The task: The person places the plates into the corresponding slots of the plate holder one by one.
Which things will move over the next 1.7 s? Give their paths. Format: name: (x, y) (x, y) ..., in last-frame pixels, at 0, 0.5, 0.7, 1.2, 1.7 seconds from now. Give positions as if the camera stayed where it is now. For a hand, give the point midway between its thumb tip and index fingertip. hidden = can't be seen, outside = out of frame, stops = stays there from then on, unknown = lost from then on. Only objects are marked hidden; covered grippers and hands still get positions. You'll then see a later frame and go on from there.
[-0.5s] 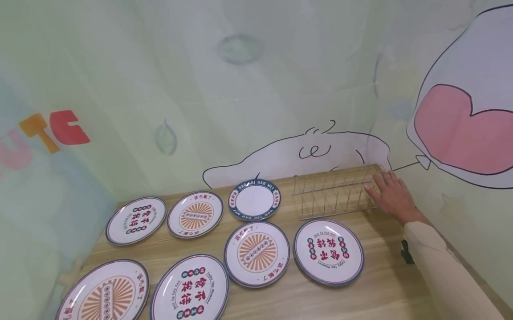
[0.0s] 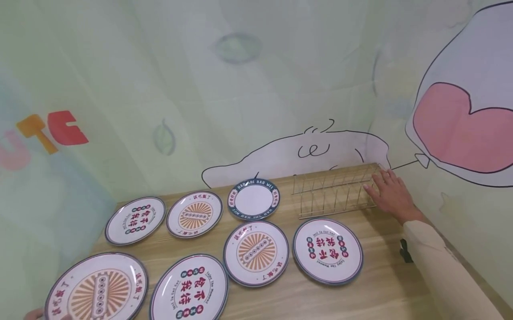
white plate with orange sunburst: (101, 283) (98, 270) (117, 251) (170, 212) (210, 190)

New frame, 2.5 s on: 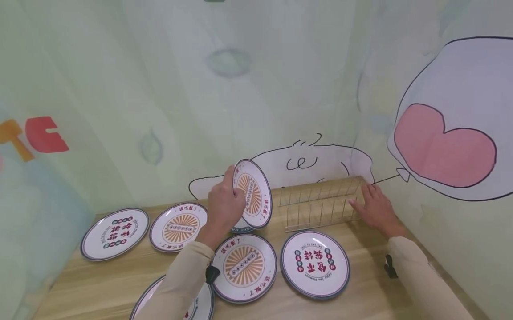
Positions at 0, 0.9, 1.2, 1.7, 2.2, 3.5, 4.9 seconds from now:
white plate with orange sunburst: (252, 194) (276, 190) (279, 190) (283, 188) (286, 188) hidden (290, 196)
left hand: (226, 175) (255, 172) (259, 172) (263, 171) (267, 170) (280, 179) (276, 177)

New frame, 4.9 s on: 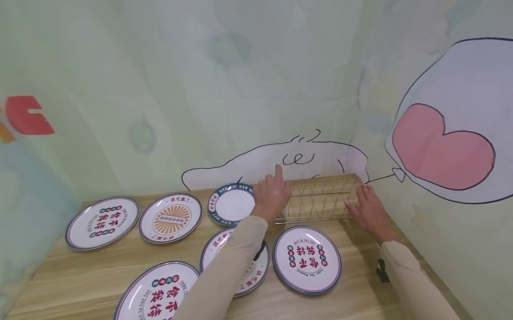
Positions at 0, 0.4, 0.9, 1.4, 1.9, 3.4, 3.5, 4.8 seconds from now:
left hand: (272, 172) (255, 177) (201, 174) (121, 197) (76, 235) (77, 234) (77, 235) (73, 241)

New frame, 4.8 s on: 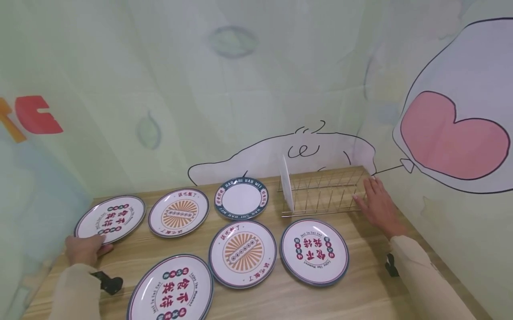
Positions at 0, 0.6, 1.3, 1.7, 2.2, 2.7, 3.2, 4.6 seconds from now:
white plate with red Chinese characters: (111, 220) (107, 219) (100, 216) (101, 212) (102, 203) (113, 191) (125, 182) (171, 161)
left hand: (87, 236) (76, 234) (63, 216) (65, 207) (68, 197) (79, 184) (90, 175) (138, 151)

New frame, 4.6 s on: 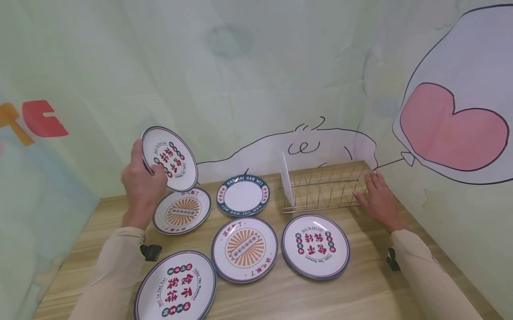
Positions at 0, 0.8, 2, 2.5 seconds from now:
white plate with red Chinese characters: (169, 159) (195, 152) (222, 141) (238, 136)
left hand: (140, 151) (167, 144) (194, 132) (211, 127)

